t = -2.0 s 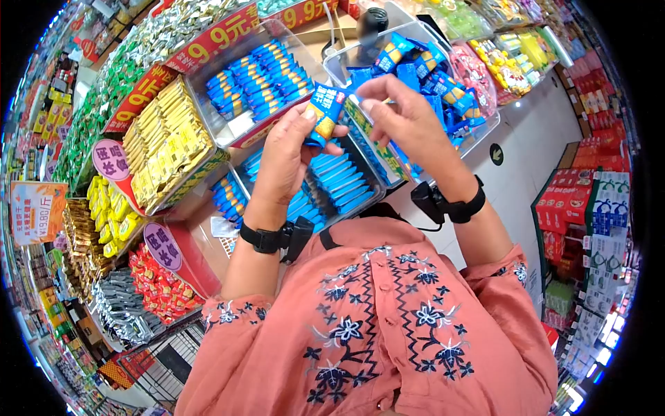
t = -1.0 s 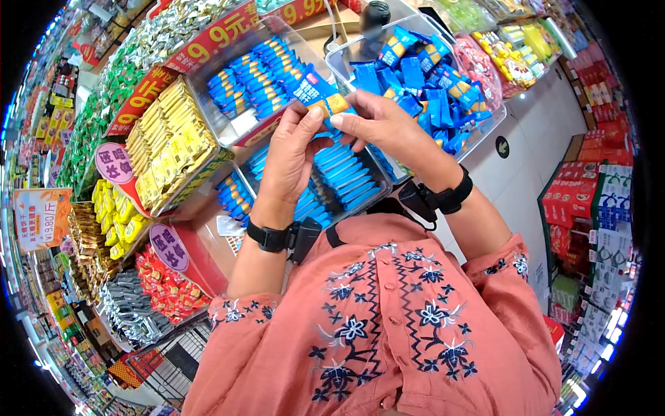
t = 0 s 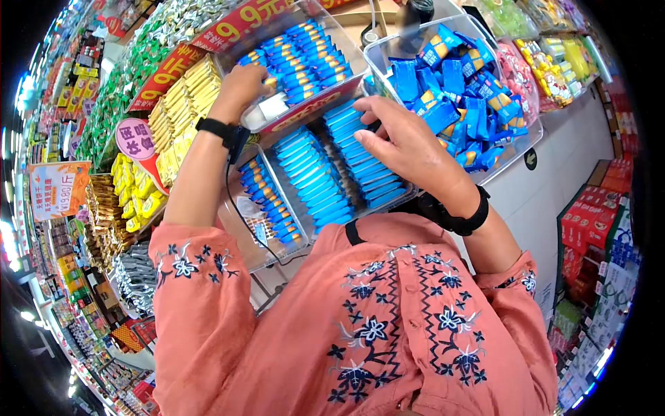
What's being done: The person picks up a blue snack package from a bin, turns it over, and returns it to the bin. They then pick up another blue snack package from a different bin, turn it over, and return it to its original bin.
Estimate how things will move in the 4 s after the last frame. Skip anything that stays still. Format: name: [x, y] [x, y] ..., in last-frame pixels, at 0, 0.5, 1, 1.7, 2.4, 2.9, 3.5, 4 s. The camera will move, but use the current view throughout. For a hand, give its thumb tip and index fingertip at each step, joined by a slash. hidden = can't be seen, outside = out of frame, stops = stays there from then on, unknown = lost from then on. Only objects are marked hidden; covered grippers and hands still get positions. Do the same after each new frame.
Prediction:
blue cracker packet: [439, 116] [439, 116] [439, 116] [439, 116] [454, 110] [388, 103] [374, 111] [306, 67]
left hand: [269, 90]/[263, 82] [268, 85]/[265, 84] [269, 84]/[268, 83] [292, 58]/[276, 56] [387, 129]/[386, 130] [382, 108]/[394, 103] [359, 101]/[378, 97] [313, 67]/[307, 65]
right hand: [362, 135]/[362, 108] [360, 133]/[360, 110] [363, 134]/[363, 113] [456, 101]/[456, 88] [472, 111]/[479, 105] [398, 161]/[401, 142] [398, 118]/[391, 109] [384, 116]/[380, 106]

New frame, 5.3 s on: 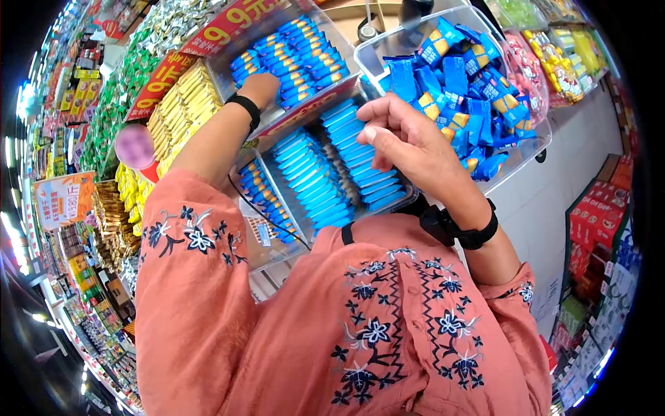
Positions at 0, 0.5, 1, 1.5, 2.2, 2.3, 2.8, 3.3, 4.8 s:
blue cracker packet: [430, 107] [430, 107] [430, 107] [424, 118] [404, 135] [395, 137] [377, 142] [293, 97] hidden
left hand: [267, 92]/[268, 91] [271, 103]/[267, 94] [304, 83]/[304, 82] [357, 147]/[357, 148] [362, 137]/[374, 124] [357, 138]/[369, 126] [345, 139]/[346, 117] [287, 111]/[281, 94] [267, 104]/[267, 105]
right hand: [369, 131]/[361, 118] [374, 146]/[369, 133] [459, 105]/[457, 88] [433, 113]/[440, 107] [437, 128]/[429, 122] [426, 129]/[419, 124] [398, 136]/[389, 127] [358, 129]/[356, 106] [335, 134]/[326, 123]

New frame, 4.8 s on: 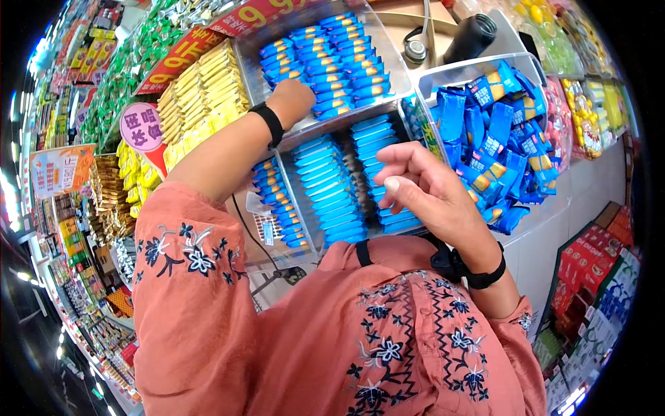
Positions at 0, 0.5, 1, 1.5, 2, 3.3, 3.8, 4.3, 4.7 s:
blue cracker packet: [486, 173] [486, 173] [486, 173] [483, 177] [500, 196] [400, 182] [382, 164] [298, 97] [306, 109]
left hand: [297, 104]/[297, 105] [306, 101]/[308, 99] [395, 128]/[395, 109] [402, 201]/[405, 191] [421, 203]/[425, 191] [381, 184]/[388, 165] [376, 175]/[379, 158] [298, 101]/[292, 87] [299, 110]/[295, 103]
right hand: [394, 181]/[381, 161] [399, 196]/[389, 173] [525, 187]/[523, 171] [503, 196]/[503, 191] [536, 221]/[536, 217] [433, 189]/[429, 182] [410, 157]/[403, 150] [395, 156]/[388, 138] [383, 163]/[375, 143]

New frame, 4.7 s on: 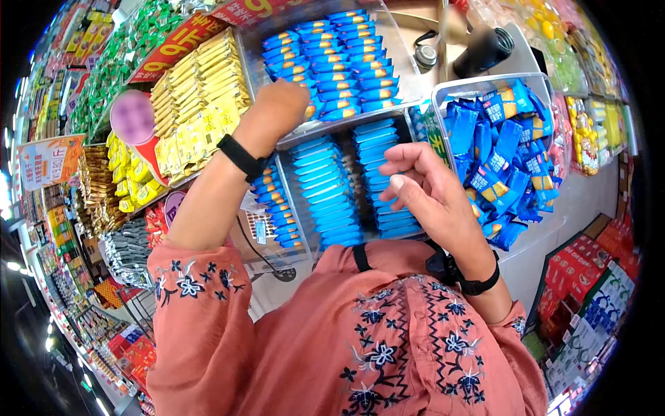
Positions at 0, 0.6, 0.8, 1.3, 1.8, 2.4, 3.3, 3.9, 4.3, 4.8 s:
blue cracker packet: hidden hidden hidden hidden hidden hidden [478, 214] [510, 221] [476, 248] [459, 232]
left hand: [303, 110]/[299, 102] [305, 110]/[305, 109] [304, 114]/[300, 114] [301, 113]/[301, 113] [305, 118]/[305, 125] [312, 123]/[301, 132] [400, 200]/[406, 194] [416, 218]/[420, 209] [452, 240]/[459, 214] [432, 225]/[436, 195]
right hand: [399, 181]/[390, 157] [396, 183]/[388, 164] [395, 186]/[387, 167] [391, 189]/[383, 171] [392, 179]/[385, 165] [398, 188]/[392, 172] [482, 221]/[484, 211] [524, 242]/[518, 231] [501, 260]/[490, 246] [492, 244]/[477, 235]

